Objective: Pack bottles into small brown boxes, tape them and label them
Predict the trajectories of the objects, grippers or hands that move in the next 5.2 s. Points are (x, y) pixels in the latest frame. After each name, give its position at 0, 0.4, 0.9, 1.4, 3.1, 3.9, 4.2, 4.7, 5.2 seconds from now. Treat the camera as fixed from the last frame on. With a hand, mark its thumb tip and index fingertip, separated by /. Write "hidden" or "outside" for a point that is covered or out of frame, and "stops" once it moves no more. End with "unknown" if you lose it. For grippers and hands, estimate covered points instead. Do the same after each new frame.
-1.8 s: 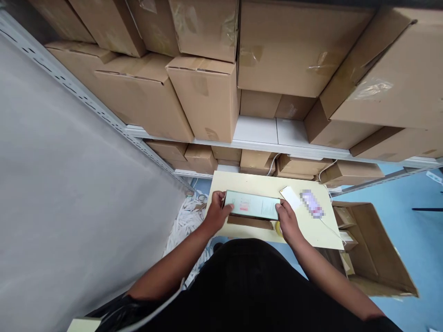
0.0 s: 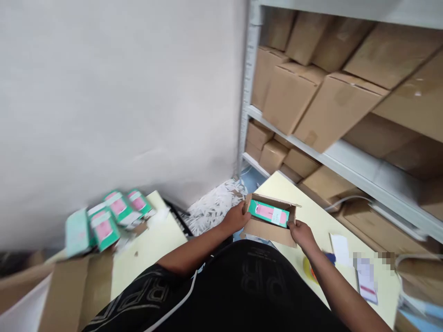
small brown cardboard box: (270, 219) (242, 258) outside outside outside outside outside outside (190, 325)
green and pink bottle carton: (269, 213) (237, 246) (162, 316) outside (132, 329) outside outside outside (195, 301)
crumpled white printed paper wad: hidden hidden hidden hidden hidden outside outside outside (191, 300)
large white wrapping sheet: (24, 309) (24, 309) (24, 309) outside hidden outside stops
left hand: (247, 213)/(246, 202) (211, 273)/(214, 257) outside outside unknown
right hand: (289, 222)/(288, 229) (260, 234)/(262, 242) (186, 294)/(195, 296) outside (152, 329)/(162, 331) (137, 325)/(147, 327) (137, 330)/outside outside (231, 297)/(232, 307)

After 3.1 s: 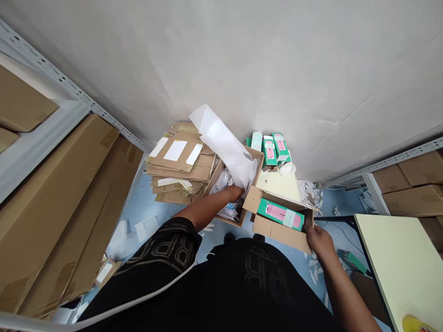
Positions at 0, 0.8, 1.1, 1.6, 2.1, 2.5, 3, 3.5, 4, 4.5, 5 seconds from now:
small brown cardboard box: (280, 219) (276, 214) (278, 214) (296, 222) (353, 243) (408, 272) (423, 266) (428, 259) (436, 256) (437, 256) outside
green and pink bottle carton: (281, 214) (278, 208) (280, 211) (298, 216) (354, 238) (411, 267) (427, 265) (433, 259) (440, 257) outside outside
crumpled white printed paper wad: hidden (261, 195) (281, 206) (296, 212) (351, 235) (406, 262) (424, 261) (430, 254) (436, 249) (440, 253) outside
right hand: (307, 226)/(303, 231) (302, 215)/(299, 221) (304, 218)/(301, 224) (325, 233)/(319, 239) (383, 261)/(374, 266) (442, 300)/(434, 305) outside/(439, 293) outside outside outside outside

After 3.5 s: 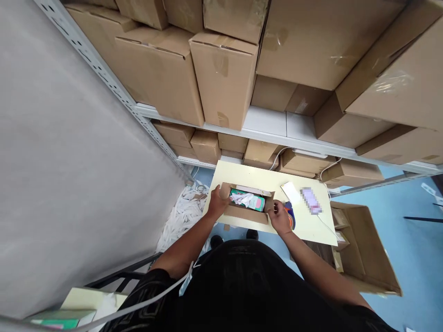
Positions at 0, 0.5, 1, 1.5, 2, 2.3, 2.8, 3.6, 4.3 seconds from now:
small brown cardboard box: (248, 204) (246, 199) (246, 199) (248, 196) (247, 196) (248, 196) (251, 196) (241, 200) (239, 196)
blue and orange tape dispenser: (289, 216) (289, 216) (289, 216) (289, 216) (289, 216) (283, 217) (283, 211) (249, 192) (247, 196)
left hand: (230, 198)/(220, 185) (236, 184)/(227, 181) (232, 186)/(230, 184) (231, 187)/(233, 189) (235, 197)/(239, 195) (242, 198)/(243, 197) (249, 196)/(249, 198) (241, 185)/(243, 189) (221, 191)/(222, 195)
right hand: (269, 208)/(272, 201) (265, 201)/(268, 194) (263, 209)/(259, 199) (264, 199)/(262, 198) (264, 195)/(264, 197) (288, 213)/(291, 211) (288, 209)/(290, 204) (255, 196)/(251, 186) (257, 198)/(251, 190)

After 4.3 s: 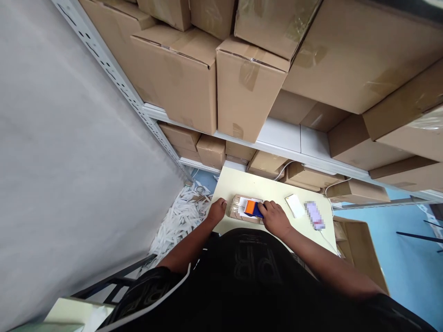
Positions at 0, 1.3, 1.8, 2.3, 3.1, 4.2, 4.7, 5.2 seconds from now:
small brown cardboard box: (246, 209) (258, 209) (260, 209) (257, 210) (253, 205) (258, 203) stops
blue and orange tape dispenser: (253, 209) (298, 217) (287, 230) (286, 224) (286, 224) (288, 227) (287, 231) (278, 242)
left hand: (226, 201)/(227, 205) (247, 220)/(247, 198) (247, 210)/(246, 197) (241, 202)/(240, 201) (233, 216)/(235, 199) (288, 210)/(284, 216) (289, 216)/(288, 217) (281, 212)/(281, 210)
right hand: (265, 213)/(259, 204) (302, 223)/(297, 212) (287, 228)/(285, 221) (279, 211)/(274, 212) (268, 217)/(268, 215) (294, 229)/(294, 219) (293, 239)/(293, 228) (285, 250)/(284, 242)

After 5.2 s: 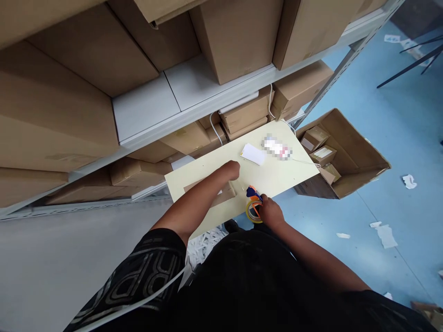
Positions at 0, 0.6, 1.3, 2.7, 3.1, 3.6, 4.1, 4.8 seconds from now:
blue and orange tape dispenser: (254, 206) (244, 216) (235, 189) (239, 201) (232, 181) (237, 193) (249, 215) (245, 213)
left hand: (240, 179)/(240, 175) (217, 174)/(216, 166) (221, 223)/(215, 199) (228, 204)/(215, 185) (219, 212)/(215, 192) (221, 213)/(216, 192) (221, 202)/(213, 183) (219, 200)/(212, 185)
right hand: (264, 207)/(261, 199) (253, 216)/(250, 210) (242, 190)/(239, 182) (244, 205)/(244, 198) (242, 186)/(238, 178) (243, 197)/(241, 189) (253, 214)/(250, 205) (252, 208)/(246, 203)

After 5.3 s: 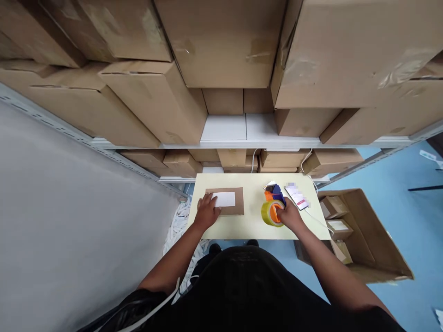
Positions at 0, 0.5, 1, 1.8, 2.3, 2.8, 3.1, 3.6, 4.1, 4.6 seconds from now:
blue and orange tape dispenser: (273, 206) (259, 166) (245, 126) stops
white shipping label: (270, 184) (270, 184) (270, 184) (270, 184) (270, 184) (276, 187) (276, 187) (274, 183) (264, 181) (252, 169)
stack of white labels: hidden hidden hidden hidden hidden hidden hidden (277, 184) (267, 185) (272, 183)
left hand: (220, 208)/(218, 198) (211, 216)/(212, 202) (207, 217)/(203, 203) (207, 209)/(207, 200) (273, 207)/(271, 206) (279, 199)/(278, 199) (277, 197)/(276, 198) (267, 179)/(266, 179) (258, 177)/(257, 180) (248, 168)/(246, 173)

